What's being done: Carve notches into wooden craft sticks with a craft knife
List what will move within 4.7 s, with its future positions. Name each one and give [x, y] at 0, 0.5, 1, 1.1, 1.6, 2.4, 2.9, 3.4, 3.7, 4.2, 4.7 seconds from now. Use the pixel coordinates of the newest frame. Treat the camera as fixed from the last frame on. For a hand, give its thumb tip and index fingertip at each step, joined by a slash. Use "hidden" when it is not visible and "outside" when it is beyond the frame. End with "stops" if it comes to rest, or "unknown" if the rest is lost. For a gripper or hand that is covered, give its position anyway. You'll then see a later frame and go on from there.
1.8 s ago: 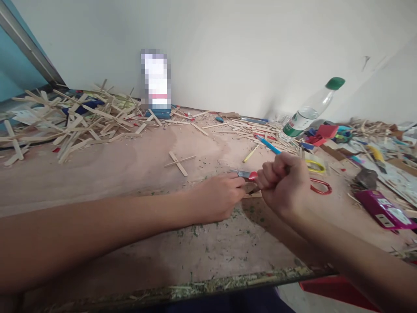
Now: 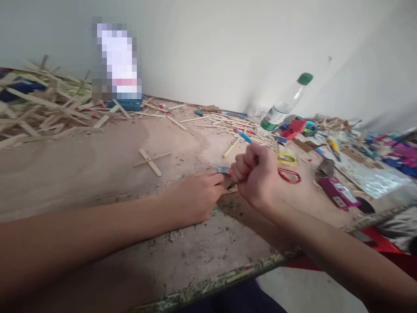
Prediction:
wooden-handled craft knife: [244, 172] [249, 178] [253, 173] [258, 172] [251, 173] [250, 180] [249, 179] [256, 175] [253, 175] [247, 176] [247, 189]
right hand: [245, 151]/[261, 178] [251, 157]/[265, 181] [262, 142]/[270, 171] [265, 142]/[272, 173] [258, 141]/[267, 172] [254, 148]/[264, 177] [251, 157]/[265, 183] [261, 145]/[272, 175] [258, 145]/[269, 175] [248, 151]/[264, 181] [249, 154]/[265, 180]

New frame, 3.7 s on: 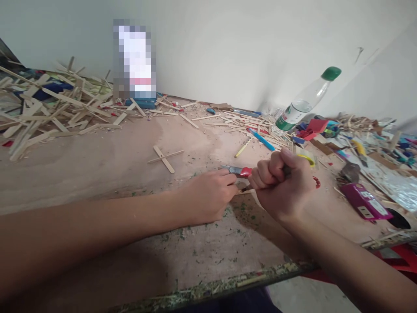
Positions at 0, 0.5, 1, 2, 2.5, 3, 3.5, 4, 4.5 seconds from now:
wooden-handled craft knife: [268, 178] [261, 179] [260, 192] [259, 181] [267, 182] [263, 177] [262, 180] [262, 180] [267, 181]
right hand: [276, 146]/[285, 179] [265, 153]/[279, 185] [265, 156]/[280, 184] [266, 148]/[275, 179] [271, 145]/[274, 180] [258, 147]/[253, 175] [256, 184]/[265, 193] [252, 188]/[254, 200] [258, 192]/[248, 188]

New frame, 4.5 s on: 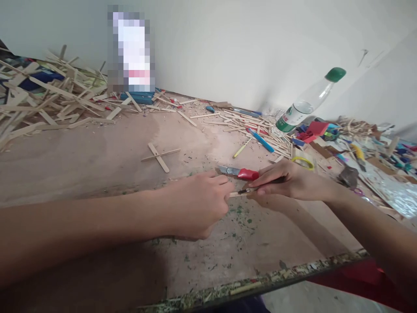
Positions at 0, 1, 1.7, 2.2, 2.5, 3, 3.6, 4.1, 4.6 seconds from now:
wooden-handled craft knife: [266, 183] [272, 186] [272, 188] [269, 184] [272, 181] [283, 169] [303, 165] [269, 170] [262, 178]
notched wooden craft stick: [235, 194] [237, 195] [238, 194] [240, 206] [243, 219] [237, 224] [222, 217] [231, 205] [226, 202]
left hand: [214, 213]/[213, 211] [213, 210]/[215, 207] [216, 207]/[219, 204] [221, 202]/[221, 209] [226, 196]/[228, 209] [231, 205]/[235, 206] [238, 232]/[230, 201] [235, 227]/[234, 191] [235, 232]/[225, 192]
right hand: [256, 195]/[246, 190] [260, 190]/[250, 189] [261, 192]/[250, 190] [264, 188]/[250, 182] [262, 183]/[254, 181] [272, 172]/[273, 169] [337, 87]/[328, 160] [286, 137]/[287, 183] [268, 155]/[275, 189]

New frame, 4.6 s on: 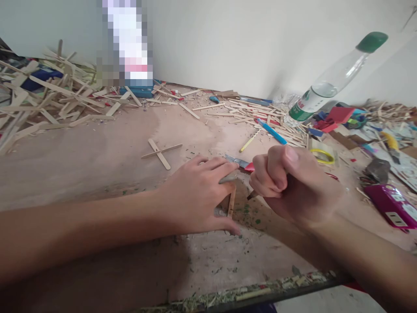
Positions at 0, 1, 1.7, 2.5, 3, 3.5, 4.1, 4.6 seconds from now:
wooden-handled craft knife: [274, 178] [285, 175] [285, 169] [260, 170] [255, 186] [258, 183] [257, 190] [273, 194]
left hand: [241, 234]/[231, 189] [217, 192]/[228, 198] [220, 191]/[229, 190] [221, 191]/[228, 193] [222, 191]/[229, 197] [222, 192]/[227, 194] stops
right hand: [281, 150]/[289, 191] [305, 136]/[303, 191] [314, 131]/[315, 189] [302, 132]/[273, 192] [270, 170]/[274, 208] [263, 154]/[288, 194] [254, 160]/[281, 192] [280, 160]/[302, 204]

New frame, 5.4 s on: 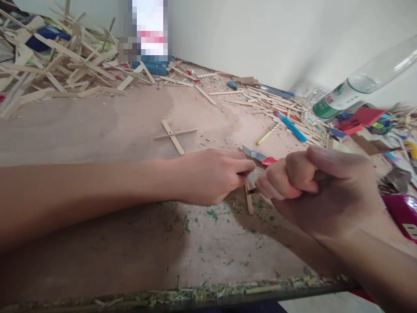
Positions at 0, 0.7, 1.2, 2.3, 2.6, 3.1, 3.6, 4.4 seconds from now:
wooden-handled craft knife: [296, 181] [300, 185] [309, 184] [293, 184] [295, 177] [300, 177] [310, 197] [306, 195]
left hand: [237, 184]/[236, 188] [236, 186]/[229, 191] [238, 186]/[232, 190] [236, 186]/[233, 190] [237, 185]/[232, 189] [249, 204]/[243, 188] [257, 215]/[245, 186] [255, 215]/[247, 184]
right hand: [302, 148]/[323, 195] [310, 148]/[329, 198] [335, 141]/[344, 193] [305, 146]/[320, 197] [307, 138]/[323, 184] [289, 148]/[284, 183] [295, 202]/[292, 211] [298, 197]/[289, 203]

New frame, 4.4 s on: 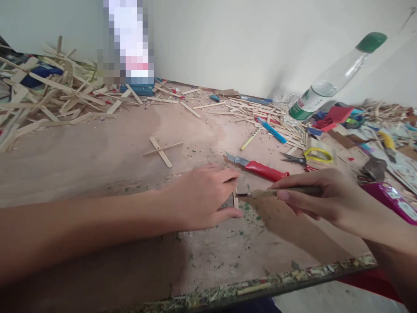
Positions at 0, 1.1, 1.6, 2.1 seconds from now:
wooden-handled craft knife: [281, 192] hidden [275, 194] [279, 206]

